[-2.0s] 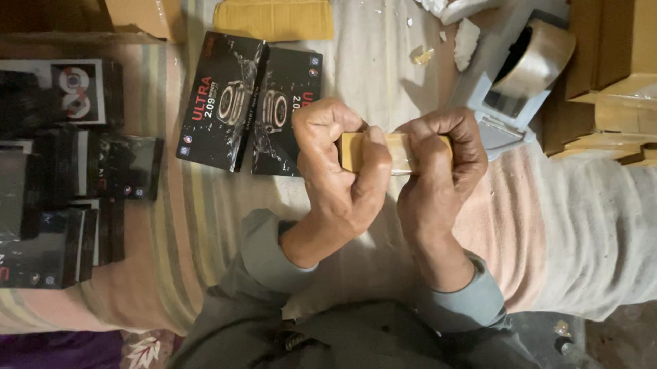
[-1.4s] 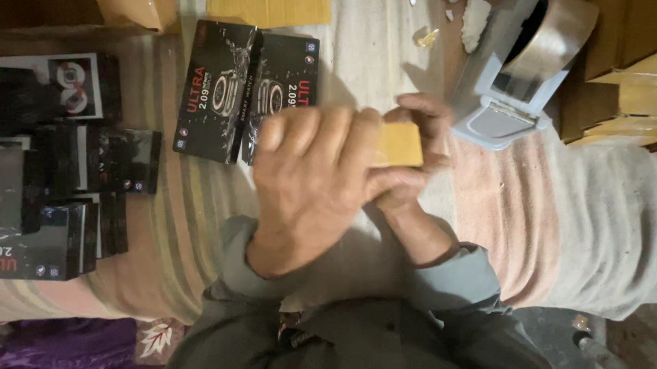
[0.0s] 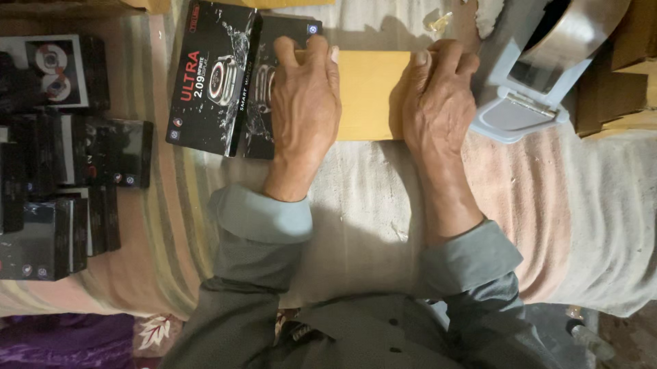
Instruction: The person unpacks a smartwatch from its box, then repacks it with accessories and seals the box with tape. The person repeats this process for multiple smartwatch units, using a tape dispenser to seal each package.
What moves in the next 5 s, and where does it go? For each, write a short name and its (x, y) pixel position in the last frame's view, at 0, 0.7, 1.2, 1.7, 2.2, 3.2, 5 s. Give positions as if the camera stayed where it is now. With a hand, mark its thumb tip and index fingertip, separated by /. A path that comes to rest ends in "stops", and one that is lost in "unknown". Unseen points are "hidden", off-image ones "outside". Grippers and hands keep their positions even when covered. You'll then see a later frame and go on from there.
yellow taped package: (370, 95) (357, 72) (350, 71) (360, 89) (364, 100) (402, 117) hidden
left hand: (341, 57)/(322, 54) (305, 41)/(275, 34) (316, 53)/outside (334, 72)/(323, 42) (371, 107)/(346, 54) (379, 170)/(414, 72) (367, 112)/(351, 112)
right hand: (418, 49)/(433, 47) (443, 82)/(442, 76) (425, 59)/(454, 15) (375, 74)/(396, 32) (389, 62)/(398, 52) (408, 190)/(437, 97) (511, 67)/(521, 47)

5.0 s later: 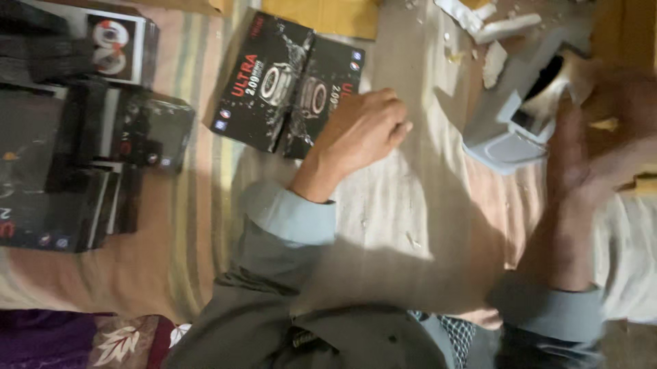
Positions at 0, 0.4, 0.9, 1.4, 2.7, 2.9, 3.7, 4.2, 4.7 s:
black smartwatch box lid: (323, 97) (323, 97) (323, 97) (345, 105) (378, 88) (386, 93) (380, 106) (400, 88) (338, 70)
white box tray: hidden hidden hidden hidden (389, 94) (393, 97) (405, 110) (413, 104) (434, 99)
smartwatch body: hidden hidden hidden hidden hidden hidden (382, 72) (400, 67) (421, 61)
left hand: (406, 123)/(392, 122) (388, 77)/(367, 93) (190, 68)/(242, 89) (322, 50)/(328, 66) (390, 77)/(377, 92) (398, 81)/(386, 94) (388, 88)/(362, 55) (412, 106)/(381, 46) (361, 99)/(346, 41)
right hand: (542, 93)/(551, 78) (400, 87)/(396, 82) (373, 103)/(373, 96) (371, 99)/(372, 92) (390, 98)/(392, 93) (395, 103)/(393, 87) (422, 98)/(408, 80) (416, 91)/(418, 86) (458, 96)/(459, 63)

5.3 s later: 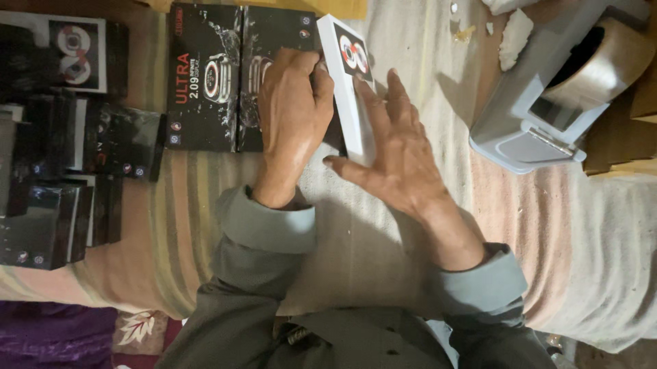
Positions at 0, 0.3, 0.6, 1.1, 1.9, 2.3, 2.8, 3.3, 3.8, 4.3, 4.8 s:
white box tray: (351, 87) (381, 57) (482, 61) (408, 79) (303, 72) (347, 95) (354, 93) (351, 92) (351, 93) (356, 97) (359, 103)
smartwatch body: (322, 69) (329, 70) (330, 70) (350, 69) (384, 66) (424, 73) (429, 69) (438, 53) (436, 64) (446, 69) (440, 68)
left hand: (320, 68)/(319, 59) (327, 71)/(322, 68) (338, 96)/(319, 62) (346, 64)/(361, 38) (277, 30)/(283, 23) (338, 60)/(340, 55) (346, 61)/(349, 51) (345, 61)/(345, 54) (348, 60)/(348, 54) (352, 63)/(352, 56) (353, 67)/(353, 61)
right hand: (330, 167)/(364, 76) (368, 136)/(408, 50) (484, 111)/(494, 37) (439, 119)/(422, 67) (369, 77)/(389, 40) (473, 43)/(416, 49) (505, 37)/(425, 42) (442, 60)/(433, 31) (484, 44)/(425, 51) (482, 43)/(430, 47) (464, 49)/(433, 25)

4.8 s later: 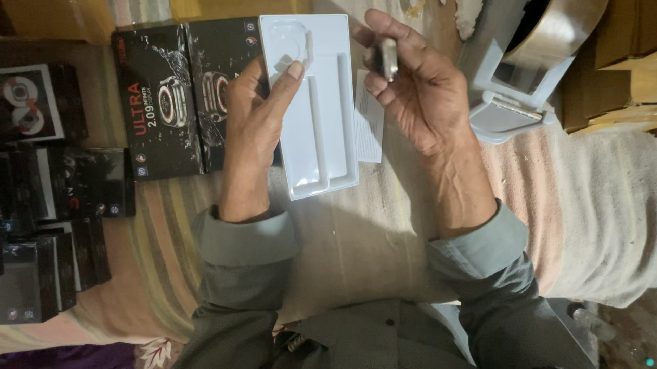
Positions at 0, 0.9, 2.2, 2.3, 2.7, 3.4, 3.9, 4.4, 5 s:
white box tray: (313, 105) (358, 141) (348, 120) (322, 108) (260, 86) (281, 94) (320, 110) (312, 105) (274, 97)
smartwatch body: (387, 58) (358, 92) (329, 60) (298, 51) (209, 26) (244, 38) (295, 55) (285, 50) (232, 40)
white paper manual: (370, 117) (370, 117) (370, 117) (370, 117) (371, 114) (363, 82) (357, 94) (371, 86) (360, 115)
left hand: (298, 70)/(302, 64) (352, 97)/(360, 92) (323, 81)/(332, 67) (295, 70)/(307, 59) (212, 44)/(218, 34) (247, 56)/(260, 49) (284, 61)/(302, 63) (267, 57)/(288, 54) (210, 52)/(240, 58)
right hand: (405, 35)/(373, 15) (356, 67)/(358, 21) (385, 58)/(386, 45) (401, 51)/(400, 39) (359, 105)/(399, 100) (382, 59)/(376, 70) (379, 60)/(381, 58) (392, 54)/(395, 52) (346, 111)/(361, 111)

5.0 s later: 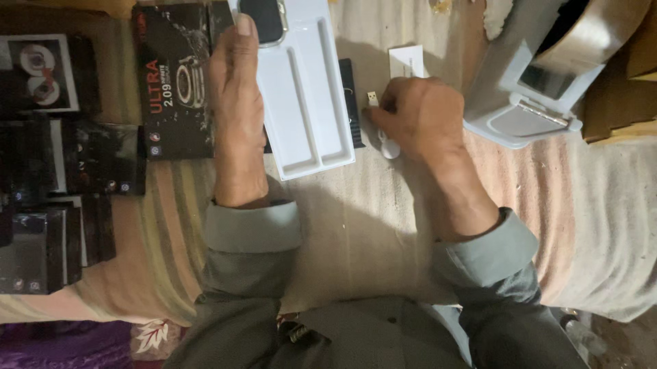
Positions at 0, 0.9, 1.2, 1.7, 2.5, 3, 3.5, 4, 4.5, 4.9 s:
white box tray: (300, 82) (319, 87) (318, 85) (317, 84) (357, 83) (235, 75) (260, 80) (300, 84) (338, 89) (344, 92)
smartwatch body: (263, 19) (291, 25) (288, 21) (286, 21) (326, 36) (168, 16) (208, 24) (254, 23) (308, 36) (313, 39)
black ribbed watch straps: (350, 103) (350, 103) (350, 103) (350, 103) (350, 103) (350, 103) (348, 104) (412, 46) (370, 97) (377, 89)
white charging cable: (383, 128) (368, 61) (370, 75) (379, 61) (348, 100) (225, 104) (243, 107) (279, 117) (336, 128) (342, 130)
left hand: (242, 30)/(268, 39) (276, 31)/(300, 41) (274, 30)/(297, 34) (271, 30)/(296, 35) (315, 51)/(327, 44) (161, 24)/(190, 30) (179, 22)/(206, 23) (235, 31)/(256, 35) (294, 42)/(308, 46) (299, 44)/(314, 49)
right hand: (370, 103)/(384, 105) (399, 59)/(410, 62) (370, 93)/(366, 81) (378, 79)/(394, 68) (361, 107)/(369, 104) (387, 68)/(393, 65) (358, 104)/(338, 86) (401, 59)/(411, 55) (385, 107)/(385, 97) (398, 81)/(407, 78)

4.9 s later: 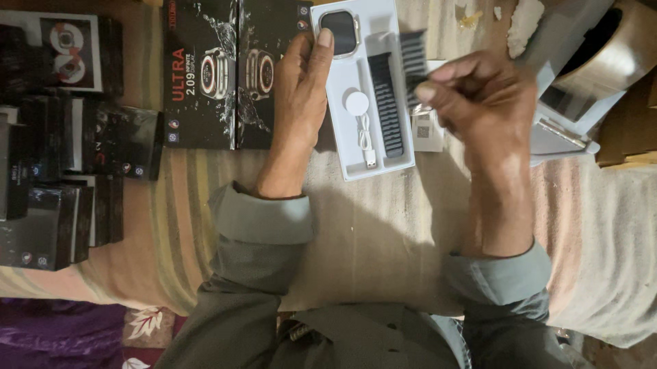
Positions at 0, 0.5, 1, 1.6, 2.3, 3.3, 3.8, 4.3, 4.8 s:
white box tray: (364, 88) (332, 75) (339, 84) (356, 91) (362, 101) (375, 121) (372, 108) (371, 103) (387, 119)
smartwatch body: (338, 33) (294, 17) (311, 27) (336, 34) (346, 43) (378, 56) (361, 52) (353, 47) (373, 59)
black ribbed watch straps: (400, 87) (354, 88) (363, 102) (375, 100) (381, 129) (389, 142) (391, 100) (388, 89) (405, 160)
white charging cable: (362, 126) (330, 111) (340, 123) (356, 130) (354, 137) (359, 157) (361, 161) (371, 155) (374, 178)
white paper manual: (428, 115) (426, 99) (424, 79) (404, 93) (434, 58) (412, 81) (380, 136) (392, 142) (393, 111)
left hand: (325, 36)/(337, 44) (275, 23)/(294, 26) (295, 30)/(310, 34) (322, 38)/(336, 39) (333, 44)/(342, 51) (371, 75)/(368, 70) (359, 61)/(356, 51) (356, 56)/(351, 56) (367, 64)/(369, 66)
right hand: (423, 79)/(433, 77) (420, 93)/(446, 81) (438, 67)/(435, 64) (423, 75)/(425, 76) (445, 76)/(470, 32) (445, 69)/(443, 58) (406, 113)/(406, 99) (370, 143)/(399, 108) (410, 80)/(418, 85)

